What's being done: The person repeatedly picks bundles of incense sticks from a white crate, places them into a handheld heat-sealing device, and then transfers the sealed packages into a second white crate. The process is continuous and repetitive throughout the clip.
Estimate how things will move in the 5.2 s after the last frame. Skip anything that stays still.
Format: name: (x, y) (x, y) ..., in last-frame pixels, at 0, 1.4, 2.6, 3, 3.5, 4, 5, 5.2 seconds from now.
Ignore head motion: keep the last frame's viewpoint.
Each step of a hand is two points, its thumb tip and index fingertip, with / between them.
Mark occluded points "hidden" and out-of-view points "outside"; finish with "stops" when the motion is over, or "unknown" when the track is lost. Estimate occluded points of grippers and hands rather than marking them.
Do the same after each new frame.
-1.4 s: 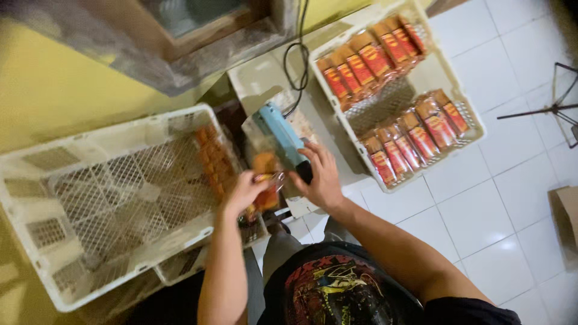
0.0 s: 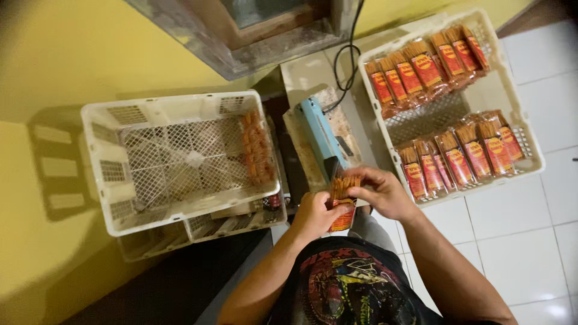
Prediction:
red-labelled incense packet: (343, 202) (328, 226) (325, 168) stops
red-labelled incense packet: hidden hidden (255, 135) (255, 135) (255, 135) (261, 130) (310, 160) (301, 158)
left hand: (351, 207)/(343, 201) (333, 230)/(329, 222) (315, 167)/(294, 159) (318, 168)/(295, 159) (285, 165)/(282, 158) (255, 137)/(256, 128) (315, 165)/(310, 172) (307, 158)/(300, 160)
right hand: (354, 191)/(350, 173) (342, 191)/(343, 192) (343, 143)/(351, 132) (323, 170)/(338, 141) (326, 166)/(333, 143) (327, 166)/(335, 144) (330, 178)/(336, 149) (324, 173)/(333, 150)

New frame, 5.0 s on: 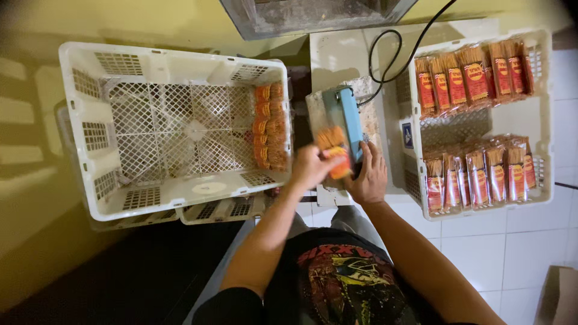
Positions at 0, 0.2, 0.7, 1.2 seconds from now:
red-labelled incense packet: (334, 152) (321, 148) (331, 167) (330, 165)
left hand: (341, 159)/(330, 164) (330, 149)/(319, 148) (333, 172)/(324, 167) (335, 169)/(324, 165)

